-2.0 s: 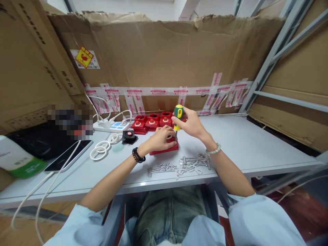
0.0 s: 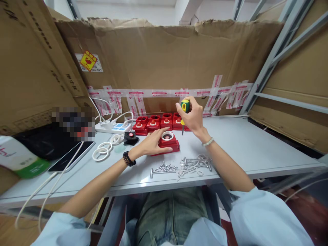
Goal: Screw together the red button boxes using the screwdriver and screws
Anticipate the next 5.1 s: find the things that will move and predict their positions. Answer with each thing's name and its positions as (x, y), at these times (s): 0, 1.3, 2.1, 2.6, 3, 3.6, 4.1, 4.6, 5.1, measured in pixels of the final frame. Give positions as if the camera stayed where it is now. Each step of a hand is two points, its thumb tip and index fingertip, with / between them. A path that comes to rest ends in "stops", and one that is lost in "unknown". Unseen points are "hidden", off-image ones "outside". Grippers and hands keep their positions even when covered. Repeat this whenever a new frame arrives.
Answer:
green and yellow screwdriver: (184, 111) (176, 117) (178, 117) (175, 117) (178, 116) (177, 115) (176, 115) (178, 114) (186, 108)
left hand: (172, 150)/(170, 130) (174, 150)/(174, 135) (180, 131)/(174, 134) (180, 129)/(174, 130) (181, 130)/(176, 129) (179, 129)/(175, 129) (179, 133)/(175, 130) (177, 144)/(174, 134) (176, 133)/(174, 135)
right hand: (177, 104)/(182, 106) (172, 114)/(173, 107) (170, 115)/(173, 111) (167, 115)/(175, 114) (169, 114)/(174, 113) (170, 114)/(177, 115) (170, 115)/(177, 116) (173, 112)/(179, 113) (181, 104)/(185, 105)

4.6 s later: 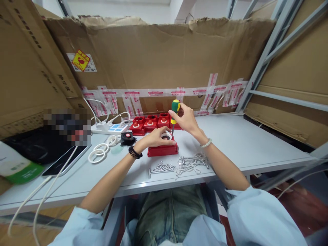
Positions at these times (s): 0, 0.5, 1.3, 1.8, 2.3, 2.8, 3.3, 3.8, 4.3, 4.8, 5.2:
green and yellow screwdriver: (175, 113) (182, 107) (181, 110) (173, 111) (166, 123) (166, 124) (163, 126) (164, 125) (164, 125) (163, 123) (166, 124)
red button box lid: (163, 143) (163, 143) (163, 143) (165, 143) (174, 144) stops
red button box base: (163, 152) (166, 151) (166, 151) (166, 151) (175, 151) stops
left hand: (175, 143)/(172, 134) (173, 132)/(171, 134) (172, 160)/(171, 160) (160, 153)/(159, 138) (172, 151)/(168, 141) (171, 151)/(167, 143) (171, 152)/(169, 142) (168, 142)/(168, 144) (169, 142)/(166, 144) (170, 142)/(164, 141) (170, 141)/(166, 139)
right hand: (169, 111)/(175, 112) (177, 102)/(181, 104) (175, 106)/(180, 106) (168, 107)/(173, 100) (161, 122)/(162, 111) (161, 124)/(161, 113) (157, 130)/(154, 114) (158, 128)/(155, 116) (155, 126)/(156, 118) stops

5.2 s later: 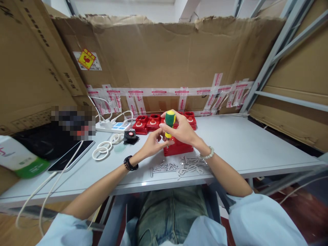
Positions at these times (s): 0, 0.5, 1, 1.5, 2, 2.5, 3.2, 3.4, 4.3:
green and yellow screwdriver: (170, 124) (171, 122) (169, 120) (178, 112) (168, 116) stops
left hand: (174, 141)/(169, 138) (171, 146)/(168, 143) (172, 146)/(166, 148) (171, 165)/(169, 165) (171, 147)/(167, 134) (172, 148)/(169, 142) (172, 148)/(169, 142) (172, 148)/(169, 142) (170, 132)/(169, 133)
right hand: (160, 125)/(162, 119) (161, 123)/(170, 122) (165, 122)/(166, 109) (174, 109)/(180, 98) (165, 115)/(170, 105) (163, 117)/(168, 107) (165, 114)/(173, 107) (164, 115)/(172, 107) (163, 119)/(164, 110)

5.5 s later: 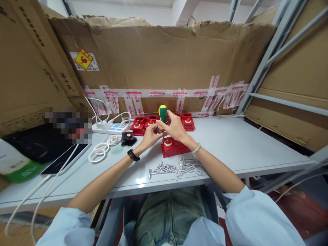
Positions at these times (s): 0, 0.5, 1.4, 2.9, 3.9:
green and yellow screwdriver: (163, 117) (163, 116) (164, 116) (195, 111) (184, 126)
red button box lid: (174, 144) (174, 144) (174, 144) (176, 140) (167, 131)
red button box base: (176, 152) (176, 152) (176, 152) (178, 150) (168, 148)
white plastic ring: hidden hidden hidden (179, 136) (169, 125)
left hand: (169, 132)/(163, 133) (168, 131)/(165, 132) (168, 133)/(165, 132) (180, 151)/(178, 131) (173, 140)/(172, 120)
right hand: (157, 121)/(162, 119) (158, 120)/(162, 119) (159, 119)/(164, 119) (188, 110)/(191, 113) (172, 131)/(175, 128)

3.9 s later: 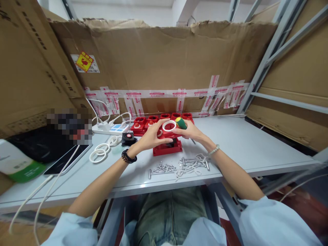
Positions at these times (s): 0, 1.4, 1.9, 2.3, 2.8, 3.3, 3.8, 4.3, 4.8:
green and yellow screwdriver: (183, 126) (198, 117) (197, 117) (193, 120) (185, 126) (182, 128) (189, 122) (186, 127) (184, 130)
red button box lid: (167, 131) (180, 120) (179, 120) (175, 124) (168, 132) (165, 135) (175, 124) (174, 130) (171, 127)
white plastic ring: (169, 126) (184, 111) (183, 112) (179, 116) (170, 125) (167, 129) (169, 118) (167, 124) (164, 128)
black push button with red center: hidden (170, 139) (167, 135) (130, 142) stops
left hand: (173, 141)/(171, 121) (139, 142)/(139, 137) (169, 141)/(171, 129) (136, 144)/(135, 137) (153, 140)/(153, 125) (167, 141)/(166, 123) (176, 129)/(171, 110) (168, 126)/(168, 120) (160, 117)/(158, 137)
right hand: (171, 131)/(175, 129) (185, 113)/(187, 116) (184, 114)/(188, 116) (180, 117)/(185, 121) (172, 127)/(179, 127) (171, 130)/(174, 128) (177, 125)/(179, 124) (174, 131)/(175, 127) (171, 141)/(175, 120)

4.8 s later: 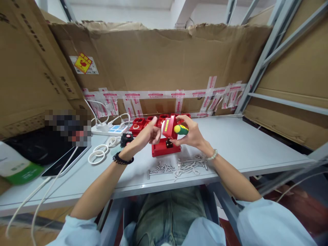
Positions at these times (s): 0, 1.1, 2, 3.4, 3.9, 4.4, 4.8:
green and yellow screwdriver: (182, 130) (185, 128) (176, 140) (183, 132) (182, 133) (185, 128) (184, 128)
red button box lid: (169, 127) (173, 124) (163, 136) (170, 126) (169, 127) (172, 125) (157, 123)
white plastic ring: (162, 128) (166, 124) (157, 136) (118, 139) (99, 149) stops
left hand: (158, 117)/(157, 138) (167, 128)/(168, 119) (161, 123)/(159, 142) (126, 139)/(125, 130) (106, 149)/(106, 140) (176, 141)/(170, 112) (161, 134)/(156, 112)
right hand: (170, 141)/(174, 121) (171, 136)/(177, 119) (168, 148)/(168, 126) (170, 140)/(176, 120) (170, 140)/(175, 120) (171, 134)/(174, 120) (176, 130)/(181, 129)

